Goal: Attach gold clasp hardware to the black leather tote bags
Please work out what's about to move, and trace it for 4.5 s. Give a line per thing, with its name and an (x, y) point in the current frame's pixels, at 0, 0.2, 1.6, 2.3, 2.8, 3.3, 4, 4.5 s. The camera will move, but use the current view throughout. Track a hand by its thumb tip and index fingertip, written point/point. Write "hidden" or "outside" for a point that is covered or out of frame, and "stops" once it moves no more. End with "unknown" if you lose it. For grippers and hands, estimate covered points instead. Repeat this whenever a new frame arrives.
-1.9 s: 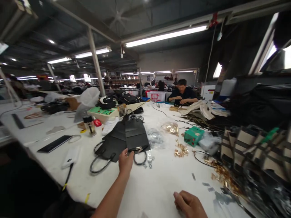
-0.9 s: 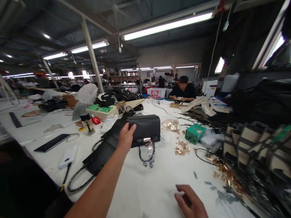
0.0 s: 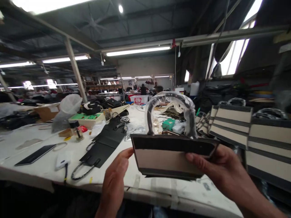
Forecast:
black leather tote bag with gold clasp straps: (172, 156) (171, 173) (166, 174) (157, 167) (150, 146) (147, 172) (160, 171) (160, 171)
left hand: (127, 158)/(134, 151) (132, 161)/(146, 150) (146, 164)/(140, 154) (152, 174)/(145, 164) unknown
right hand: (189, 156)/(185, 153) (189, 150)/(181, 141) (185, 176)/(185, 184) (151, 180)/(161, 182) (138, 171)/(135, 157) (171, 198)/(168, 193) (180, 149)/(179, 146) (176, 140)/(176, 142)

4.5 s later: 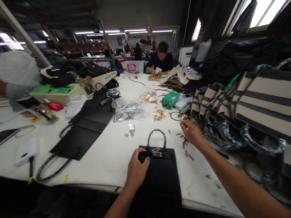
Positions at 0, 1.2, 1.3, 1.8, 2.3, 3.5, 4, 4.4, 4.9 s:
black leather tote bag with gold clasp straps: (159, 179) (152, 189) (151, 189) (152, 193) (151, 194) (155, 189) (157, 174) (158, 181) (160, 189)
small gold strap loop: hidden (147, 155) (146, 157) (144, 159) (144, 157) (143, 157) (141, 154) (141, 158) hidden
left hand: (148, 157)/(145, 151) (138, 159)/(140, 154) (138, 159)/(139, 155) (138, 161)/(141, 157) (141, 157)/(144, 156) (139, 157)/(140, 155) (135, 153)/(135, 152) (136, 159)/(132, 148) (157, 163)/(160, 155)
right hand: (183, 126)/(181, 128) (148, 162)/(147, 153) (147, 162)/(146, 154) (146, 161)/(144, 154) (146, 161)/(145, 158) (143, 159)/(145, 159) (188, 130)/(186, 128) (185, 127)/(188, 125) (177, 144)/(173, 143)

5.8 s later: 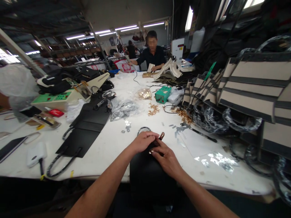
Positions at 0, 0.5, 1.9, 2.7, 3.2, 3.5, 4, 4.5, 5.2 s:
black leather tote bag with gold clasp straps: (152, 173) (151, 176) (151, 188) (148, 190) (150, 172) (151, 169) (152, 155) (150, 150) (147, 144)
small gold strap loop: (151, 152) (159, 143) (158, 150) hidden hidden hidden (162, 147) stops
left hand: (154, 139)/(159, 138) (154, 148)/(150, 146) (152, 155)/(152, 155) (153, 157)/(152, 156) (157, 162)/(153, 160) (152, 156)/(151, 151) (140, 156)/(143, 147) unknown
right hand: (153, 152)/(150, 152) (159, 143)/(158, 143) (159, 158)/(156, 154) (159, 157)/(157, 156) (162, 157)/(160, 150) (160, 154)/(160, 149) (152, 122)/(154, 121) (145, 114)/(145, 114) (146, 118)/(147, 118)

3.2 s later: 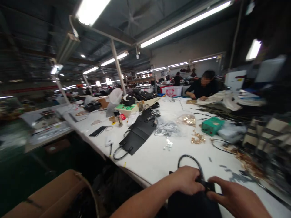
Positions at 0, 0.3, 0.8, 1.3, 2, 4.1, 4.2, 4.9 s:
black leather tote bag with gold clasp straps: (193, 203) (195, 199) (197, 184) (195, 177) (192, 169) stops
left hand: (206, 193)/(200, 188) (199, 182)/(199, 178) (183, 177)/(188, 169) unknown
right hand: (211, 193)/(209, 185) (209, 188)/(209, 182) (199, 148)/(201, 148) (190, 138)/(189, 137) (193, 142)/(193, 142) unknown

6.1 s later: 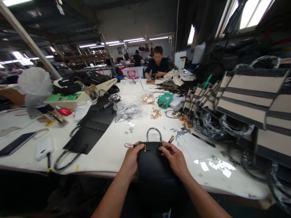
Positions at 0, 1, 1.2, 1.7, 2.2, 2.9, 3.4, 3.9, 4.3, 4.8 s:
small gold strap loop: (145, 147) (148, 146) (148, 145) (150, 145) (150, 146) (150, 146) (151, 148) stops
small gold strap loop: (161, 148) (162, 145) (162, 145) (163, 144) (164, 143) (163, 144) (163, 146) (162, 148) (162, 149) (159, 149)
left hand: (144, 144)/(143, 142) (145, 144)/(151, 144) (145, 144)/(151, 145) (146, 145)/(151, 146) (146, 145)/(152, 146) (146, 146)/(149, 148) (146, 147)/(151, 150) unknown
right hand: (164, 148)/(162, 143) (161, 144)/(156, 141) (160, 145)/(156, 141) (159, 145)/(154, 143) (159, 145)/(157, 141) (159, 146)/(160, 148) (158, 148)/(159, 149) (156, 148)/(158, 149) (157, 149)/(159, 151) (155, 148)/(157, 150)

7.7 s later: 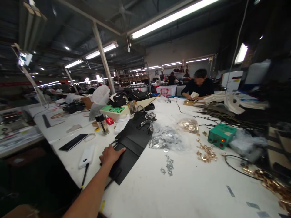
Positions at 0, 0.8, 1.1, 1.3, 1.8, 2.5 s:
flat black leather tote bag with handles: (128, 150) (132, 153) (134, 163) (144, 193) outside outside
left hand: (125, 147)/(112, 147) (126, 146)/(123, 151) (125, 157)/(127, 163) (129, 188)/(134, 189) outside outside

